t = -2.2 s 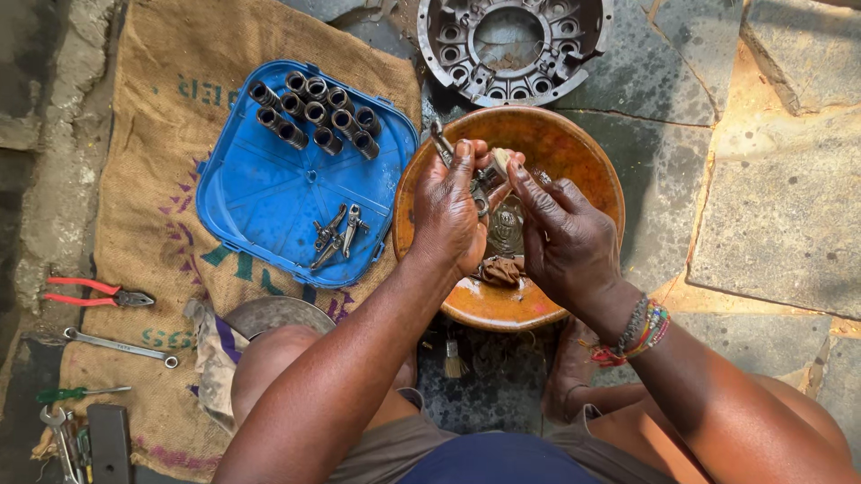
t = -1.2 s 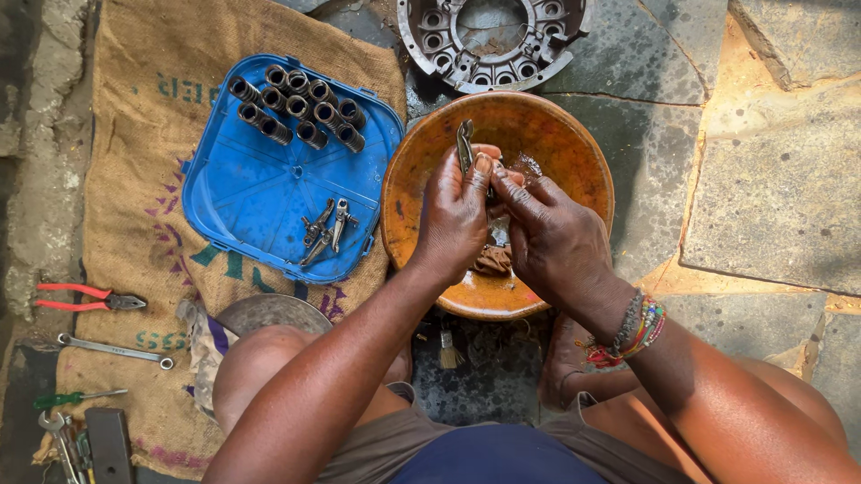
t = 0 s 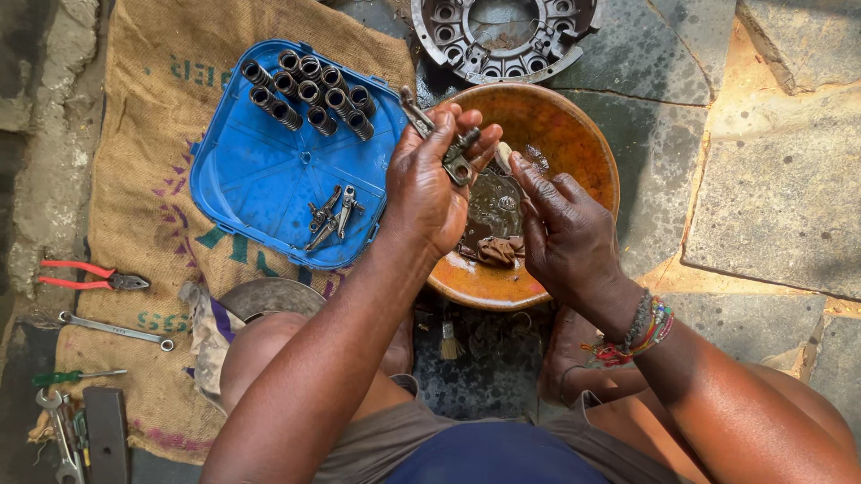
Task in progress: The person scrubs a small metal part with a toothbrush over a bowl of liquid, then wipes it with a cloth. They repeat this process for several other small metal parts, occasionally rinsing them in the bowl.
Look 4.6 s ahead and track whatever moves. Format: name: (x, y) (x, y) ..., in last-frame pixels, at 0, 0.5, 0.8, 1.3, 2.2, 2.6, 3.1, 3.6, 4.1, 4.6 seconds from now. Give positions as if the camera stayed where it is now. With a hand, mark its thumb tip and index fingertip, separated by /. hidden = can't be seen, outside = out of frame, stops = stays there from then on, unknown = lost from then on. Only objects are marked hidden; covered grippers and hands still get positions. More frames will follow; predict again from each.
metal clutch release lever with bolt: (439, 138) (459, 160) (453, 155) (496, 175) (473, 155) (483, 178) (469, 174) (461, 187) (449, 187) (457, 160)
cream toothbrush: (513, 168) (497, 179) (535, 183) (547, 178) (520, 175) (519, 170) (515, 192) hidden hidden hidden
left hand: (438, 114)/(452, 110) (469, 148)/(469, 135) (472, 144)/(460, 128) (522, 181)/(505, 144) (476, 138)/(482, 124) (470, 145)/(485, 139) (453, 140)/(472, 132) (456, 141)/(467, 140) (454, 156)/(452, 141) (454, 153)/(466, 141)
right hand: (529, 208)/(512, 155) (514, 224)/(494, 172) (525, 199)/(537, 138) (531, 189)/(550, 133) (535, 207)/(514, 161) (542, 206)/(514, 166) (540, 224)/(519, 186) (507, 228)/(513, 216) (490, 221)/(494, 218) (493, 218)/(496, 201)

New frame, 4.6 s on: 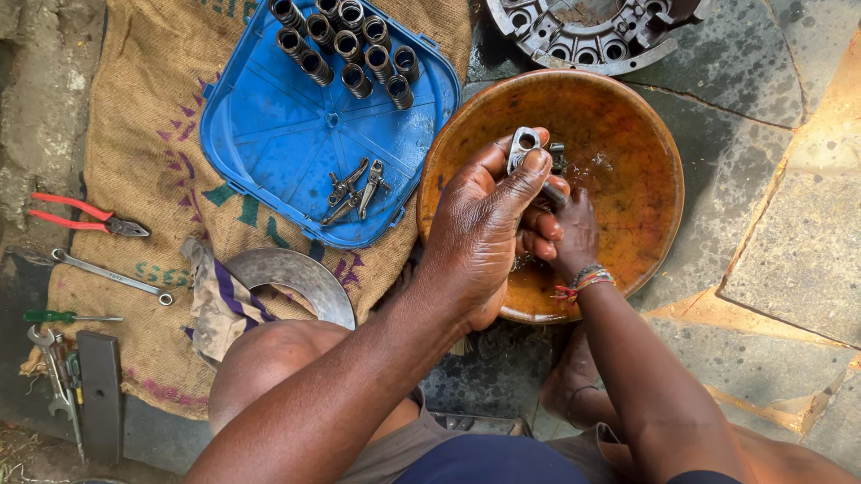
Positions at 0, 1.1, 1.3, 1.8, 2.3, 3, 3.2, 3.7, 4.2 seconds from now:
metal clutch release lever with bolt: (534, 169) (559, 151) (568, 150) (588, 152) (596, 175) (625, 174) (617, 167) (594, 184) (599, 191)
small brown rag: hidden (610, 235) (652, 223) (562, 278) (631, 244) (690, 241) (692, 236) (657, 255) (651, 242)
left hand: (537, 163)/(546, 144) (566, 154)/(571, 146) (581, 175)/(581, 144) (620, 167)/(588, 153) (610, 160)/(603, 144) (600, 162)/(603, 151) (591, 158)/(598, 147) (591, 141)/(591, 119) (592, 163)/(591, 159)
right hand: (532, 216)/(537, 196) (638, 192)/(621, 185) (676, 161)/(669, 137) (609, 127)/(597, 137) (596, 202)/(603, 192) (621, 193)/(618, 193) (607, 198)/(609, 204) (584, 216)/(576, 226) (585, 210)/(580, 219)

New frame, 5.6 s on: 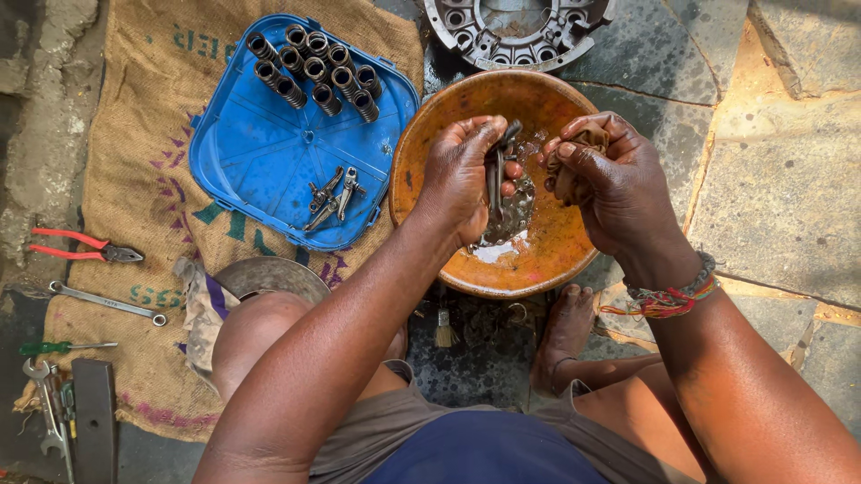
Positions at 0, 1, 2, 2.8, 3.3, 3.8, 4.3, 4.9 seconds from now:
metal clutch release lever with bolt: (498, 168) (497, 171) (515, 190) (432, 151) (459, 122) (477, 136) (466, 132) (472, 153)
cream toothbrush: hidden hidden hidden hidden (522, 182) (505, 136) (503, 136) (498, 143)
small brown rag: (576, 159) (598, 165) (576, 156) (548, 168) (536, 173) hidden hidden hidden
left hand: (495, 122)/(495, 123) (520, 149)/(512, 144) (512, 146)/(523, 146) (401, 89)/(429, 84) (446, 82)/(454, 84) (469, 90)/(483, 89) (455, 87)/(477, 75) (469, 106)/(488, 98)
right hand: (567, 148)/(574, 136) (596, 141)/(598, 125) (540, 151)/(541, 143) (467, 212)/(480, 195) (521, 181)/(514, 158) (518, 177)/(498, 127) (524, 180)/(499, 132) (531, 190)/(500, 147)

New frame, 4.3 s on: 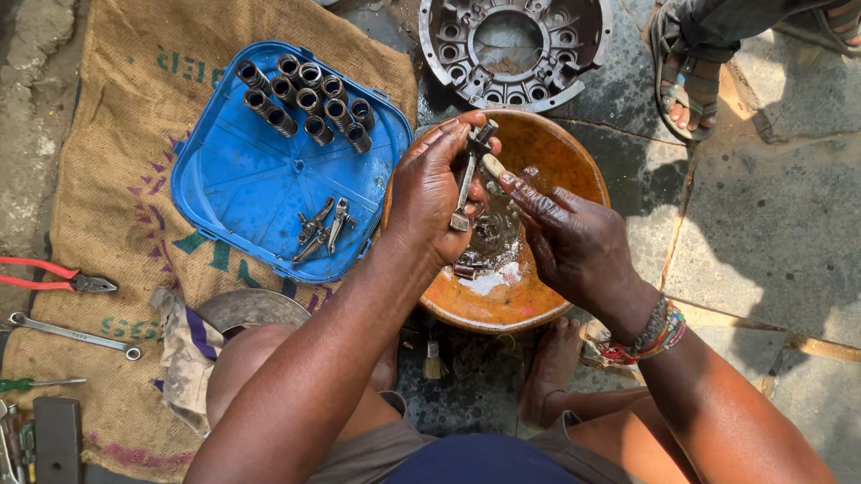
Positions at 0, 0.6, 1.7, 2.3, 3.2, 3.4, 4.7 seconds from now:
metal clutch release lever with bolt: (470, 173) (474, 192) (485, 206) (468, 193) (479, 211) (476, 203) (478, 223)
cream toothbrush: (506, 179) (502, 185) (507, 195) (511, 200) (510, 202) (527, 198) (510, 211)
left hand: (460, 131)/(482, 121) (473, 148)/(491, 141) (475, 157)/(493, 150) (461, 146)/(478, 142) (478, 160)/(493, 152) (477, 148)/(483, 145) (483, 176)/(502, 172)
right hand: (527, 222)/(505, 178) (534, 232)/(506, 193) (536, 228)/(504, 192) (539, 239)/(509, 205) (540, 237)/(516, 201) (553, 243)/(530, 201) (553, 247)/(517, 217)

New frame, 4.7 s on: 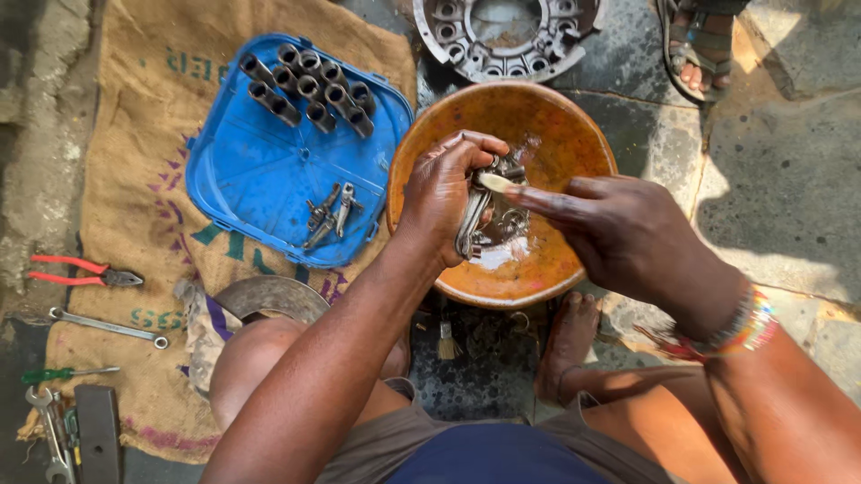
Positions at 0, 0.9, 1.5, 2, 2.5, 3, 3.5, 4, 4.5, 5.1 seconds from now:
metal clutch release lever with bolt: (479, 204) (481, 191) (485, 201) (474, 182) (491, 183) (487, 179) (501, 187) (506, 172) (519, 182) (500, 173)
cream toothbrush: (509, 190) (502, 177) (505, 182) (518, 179) (568, 159) (556, 214) (570, 206) (558, 206) (544, 193) (513, 170)
small brown rag: hidden hidden hidden hidden (598, 184) (582, 220) hidden hidden hidden hidden
left hand: (482, 156)/(502, 149) (469, 140)/(485, 132) (476, 148)/(493, 137) (471, 142)/(485, 129) (477, 132)/(500, 114) (483, 135)/(500, 107) (529, 186)/(533, 154) (513, 187)/(523, 133) (529, 206)/(540, 142) (499, 186)/(519, 128)
right hand: (556, 225)/(515, 195) (536, 214)/(505, 177) (540, 217)/(512, 178) (546, 216)/(515, 177) (566, 183)/(558, 126) (558, 224)/(535, 165) (574, 232)/(556, 173) (578, 234)/(550, 182) (559, 224)/(528, 176) (544, 214)/(516, 166)

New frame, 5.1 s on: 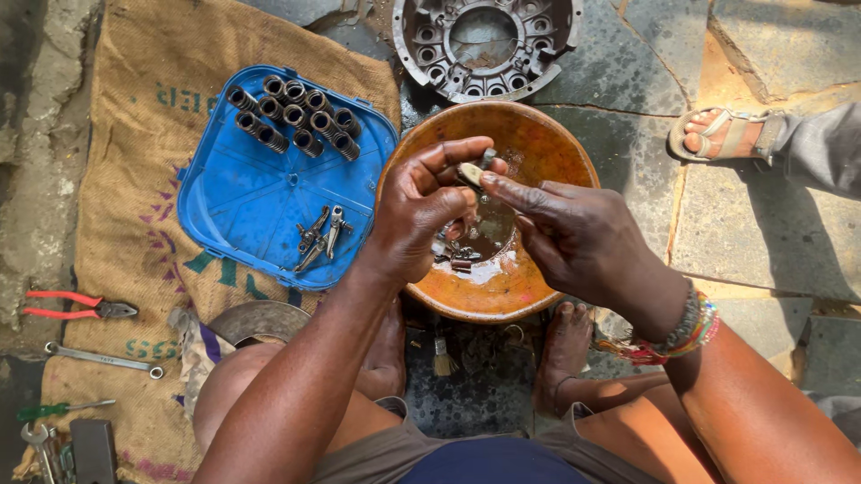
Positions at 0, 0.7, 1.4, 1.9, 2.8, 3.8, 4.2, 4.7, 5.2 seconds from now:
cream toothbrush: (486, 183) (505, 199) (492, 181) (486, 170) (490, 182) (491, 178) (492, 174) (494, 184) (528, 200)
left hand: (474, 199)/(490, 141) (508, 219)/(500, 157) (502, 202)/(462, 112) (507, 199)/(463, 116) (503, 196)/(458, 103) (498, 197)/(443, 101) (506, 203)/(462, 110) (503, 202)/(458, 114) (505, 189)/(467, 140)
right hand: (519, 223)/(487, 179) (548, 234)/(515, 188) (524, 230)/(495, 174) (514, 220)/(488, 166) (519, 221)/(485, 171) (518, 219)/(487, 170) (519, 210)/(495, 166) (521, 227)/(491, 177) (540, 221)/(513, 166)

